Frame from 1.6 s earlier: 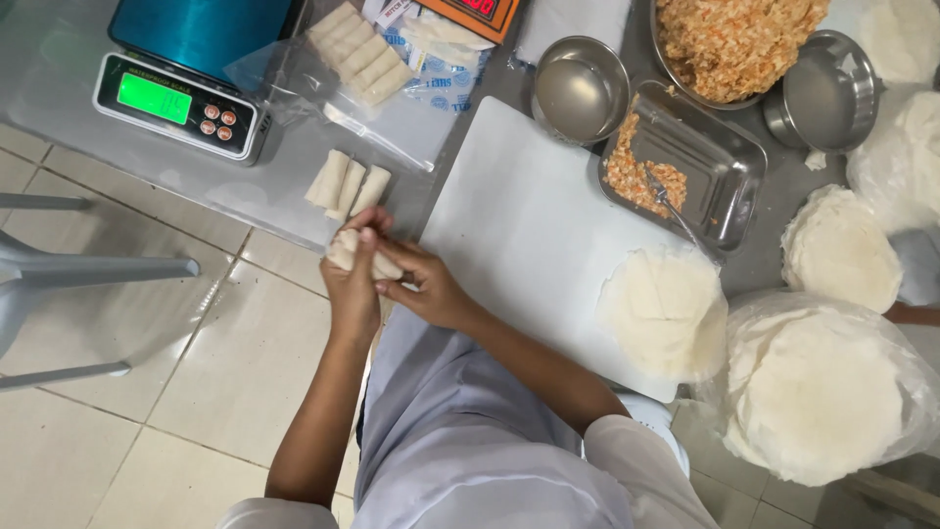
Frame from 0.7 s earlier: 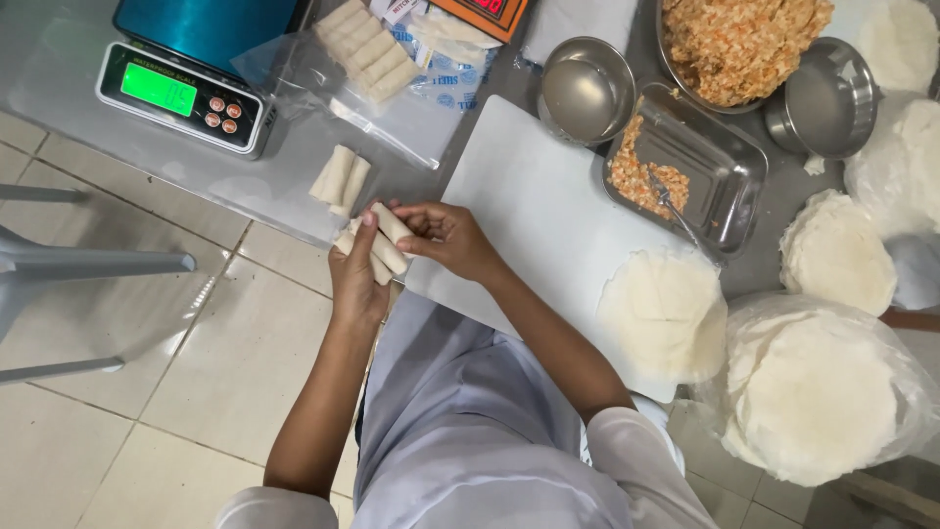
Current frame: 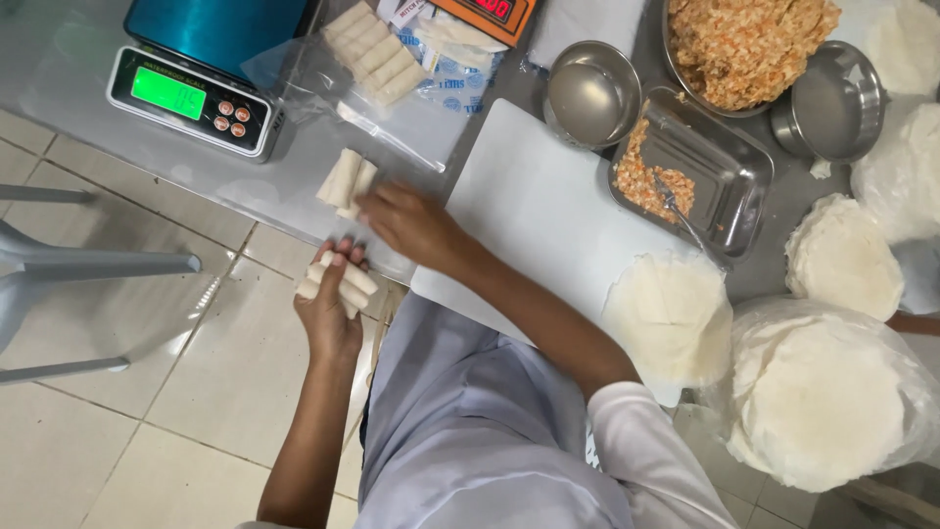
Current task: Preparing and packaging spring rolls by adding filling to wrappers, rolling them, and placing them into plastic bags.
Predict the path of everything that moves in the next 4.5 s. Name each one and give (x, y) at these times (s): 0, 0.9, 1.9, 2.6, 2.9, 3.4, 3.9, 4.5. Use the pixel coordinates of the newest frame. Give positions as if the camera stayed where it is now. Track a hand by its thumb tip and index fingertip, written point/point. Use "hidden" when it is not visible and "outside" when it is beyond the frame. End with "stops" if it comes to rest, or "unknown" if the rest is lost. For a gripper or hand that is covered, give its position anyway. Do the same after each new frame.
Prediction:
bunch of spring rolls: (338, 284) (386, 236) (501, 255) (551, 266) (564, 270) (593, 272) (609, 281) (609, 287)
spring roll: (352, 273) (401, 227) (493, 251) hidden hidden hidden hidden hidden
spring roll: (347, 176) (437, 194) (506, 245) (534, 258) (547, 259) (578, 273) (584, 276) (591, 281)
spring roll: (331, 182) (422, 205) (444, 211) stops
left hand: (343, 254)/(334, 240) (394, 203)/(384, 188) (491, 230)/(485, 216) (532, 246)/(520, 227) (537, 247)/(523, 229) (569, 272)/(510, 220) (576, 308)/(574, 252) (399, 146)/(398, 127)
right hand: (365, 220)/(355, 209) (440, 200)/(441, 174) (513, 254)/(514, 227) (538, 267)/(542, 240) (533, 272)/(548, 239) (544, 296)/(575, 254) (560, 302)/(586, 263) (601, 305)/(598, 300)

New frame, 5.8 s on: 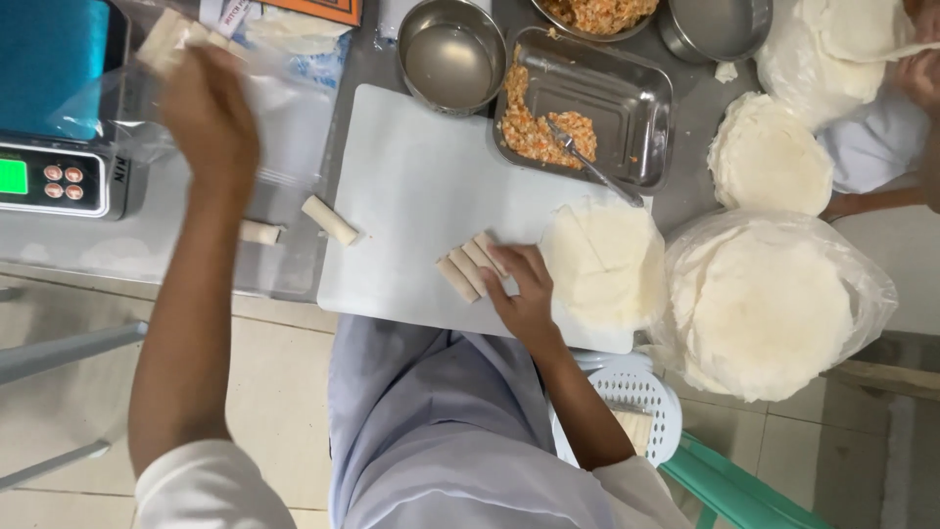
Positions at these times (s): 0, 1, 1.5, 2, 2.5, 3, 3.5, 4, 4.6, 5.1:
bunch of spring rolls: (472, 267) (472, 267) (472, 267) (472, 267) (472, 267) (472, 267) (485, 264) (512, 259) (490, 246) (493, 232)
spring roll: (491, 253) (491, 253) (491, 253) (491, 253) (491, 253) (491, 253) (490, 251) (521, 251) hidden hidden
clear plastic bag: (272, 118) (404, 239) (399, 208) (430, 219) (470, 290) (399, 207) (399, 207) (399, 207) (432, 199) (474, 198)
left hand: (234, 69)/(236, 84) (397, 250)/(400, 252) (420, 257)/(422, 257) (477, 298)/(480, 297) (492, 317)/(477, 297) (363, 151)/(354, 137) (486, 288)/(475, 238) (497, 293)/(486, 246) (490, 264)/(491, 260) (532, 300)/(533, 302)
right hand: (480, 271)/(491, 248) (421, 289)/(437, 290) (439, 265)/(442, 277) (442, 265)/(431, 248) (499, 229)/(454, 225) (519, 265)/(516, 248) (494, 265)/(492, 247) (496, 285)/(524, 241) (479, 278)/(511, 235) (475, 267)/(500, 236)

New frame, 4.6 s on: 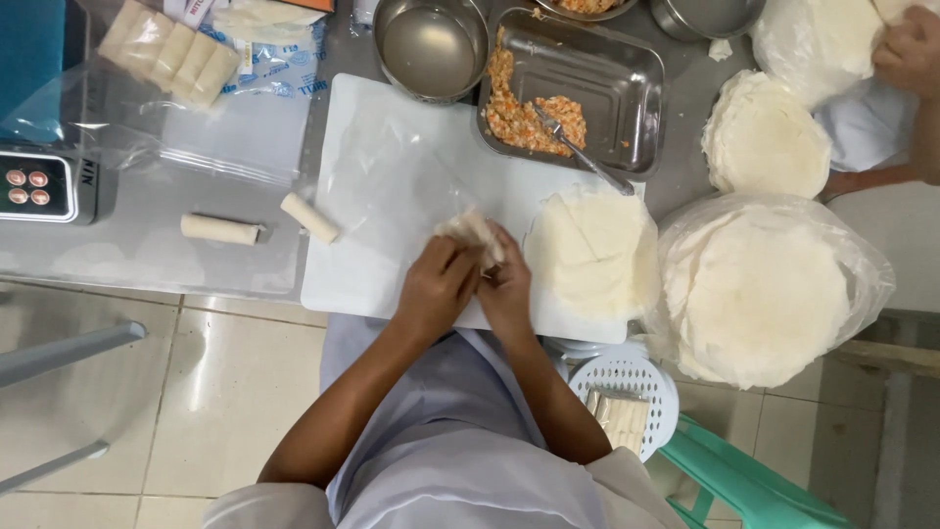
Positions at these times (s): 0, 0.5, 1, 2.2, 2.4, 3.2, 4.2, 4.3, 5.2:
bunch of spring rolls: (473, 238) (477, 223) (470, 223) (435, 264) (445, 277) (435, 258) (434, 260) (435, 259) (442, 246)
clear plastic bag: (411, 191) (456, 188) (487, 260) (468, 276) (476, 285) (458, 276) (466, 271) stops
left hand: (474, 256)/(476, 252) (518, 292)/(520, 294) (507, 328)/(506, 332) (452, 200)/(450, 197) (458, 230)/(448, 211) (500, 349)/(485, 349) (417, 242)/(413, 231) (419, 240)/(413, 228) (450, 244)/(421, 220)
right hand: (466, 271)/(497, 226) (463, 259)/(487, 226) (467, 232)/(485, 201) (431, 288)/(447, 236) (442, 299)/(453, 294) (440, 300)/(449, 270) (452, 271)/(454, 259) (453, 273)/(451, 257) (455, 278)/(455, 267)

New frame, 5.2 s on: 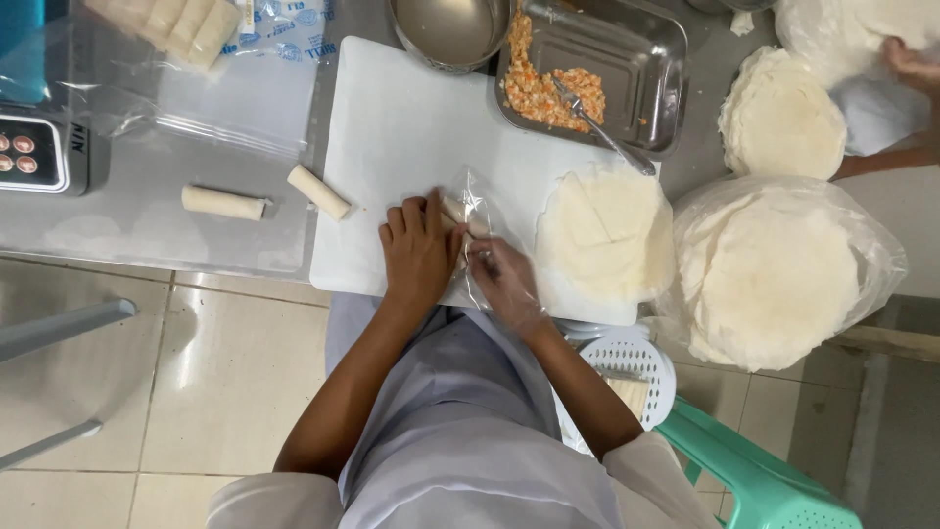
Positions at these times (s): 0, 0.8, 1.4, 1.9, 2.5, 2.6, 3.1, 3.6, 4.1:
bunch of spring rolls: (458, 223) (445, 248) (458, 247) (450, 244) (439, 241) stops
spring roll: (319, 193) (319, 193) (319, 193) (319, 193) (312, 189) (309, 181) (385, 174) (459, 163) (489, 181)
spring roll: (223, 203) (223, 203) (223, 203) (223, 203) (237, 199) (240, 210) (332, 192) (408, 162) (345, 111)
left hand: (464, 222)/(434, 196) (449, 190)/(444, 189) (454, 201)/(445, 185) (489, 247)/(455, 184) (253, 205)/(243, 181) (233, 191)/(246, 175) (359, 176)/(361, 178) (439, 164)/(434, 156) (375, 98)/(342, 82)
right hand: (468, 258)/(467, 245) (479, 251)/(462, 214) (460, 257)/(466, 210) (521, 318)/(504, 292) (319, 210)/(311, 165) (323, 197)/(313, 162) (386, 189)/(397, 152) (462, 175)/(473, 145) (498, 190)/(498, 162)

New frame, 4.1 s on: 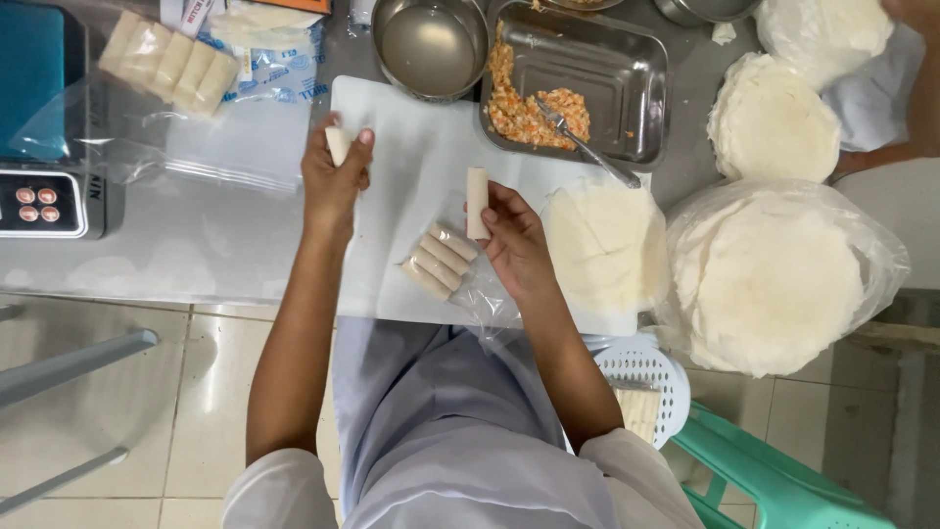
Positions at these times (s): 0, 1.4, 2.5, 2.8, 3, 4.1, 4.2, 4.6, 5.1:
spring roll: (477, 203) (436, 222) (459, 69) (477, 66) (513, 58) (485, 240) (483, 252) (465, 247) (455, 241)
spring roll: (338, 145) (418, 227) hidden hidden (498, 69) (475, 249) (474, 261) (455, 254) (448, 251)
clear plastic bag: (467, 279) (467, 279) (474, 275) (477, 275) (466, 274) (446, 268) (459, 283) (444, 270) (444, 269)
left hand: (365, 132)/(335, 118) (383, 209)/(373, 163) (399, 281)/(405, 259) (399, 270)/(402, 266) (384, 286)/(389, 282) (504, 266)/(506, 252) (481, 230)/(485, 222) (487, 230)/(483, 230) (486, 235)/(485, 236)
right hand: (487, 211)/(485, 184) (416, 253)/(434, 192) (460, 80)/(463, 48) (474, 75)/(483, 48) (507, 74)/(518, 45) (490, 282)/(551, 237) (468, 270)/(533, 235) (459, 265)/(500, 222) (476, 265)/(506, 211)

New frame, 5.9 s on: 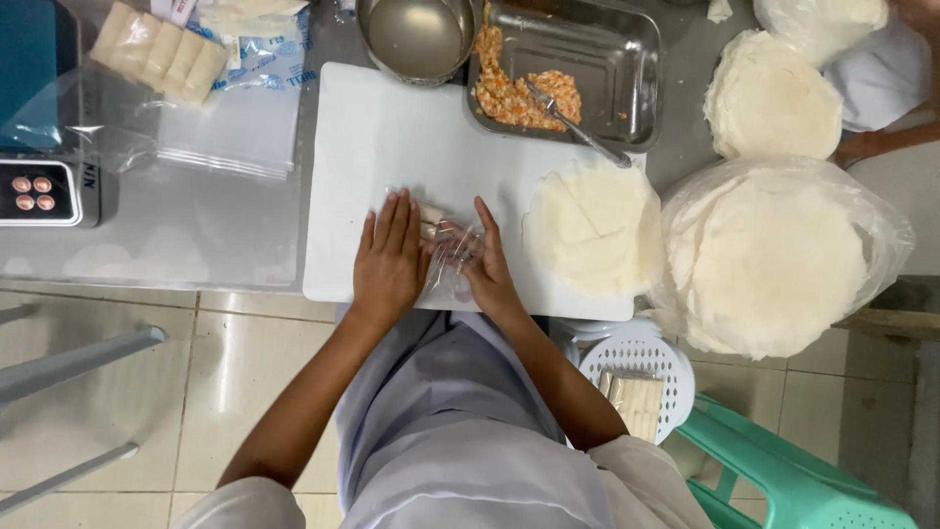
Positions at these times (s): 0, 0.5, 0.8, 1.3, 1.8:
bunch of spring rolls: (416, 242) (400, 229) (398, 244) stops
spring roll: (429, 215) (411, 204) stops
spring roll: (426, 231) (413, 225) stops
left hand: (424, 234)/(416, 200) (444, 266)/(435, 216) (318, 195)/(382, 172) (345, 196)/(387, 171) (480, 330)/(467, 275)
right hand: (461, 255)/(481, 198) (474, 253)/(492, 197) (461, 251)/(473, 194) (460, 252)/(472, 200) (524, 256)/(543, 217)

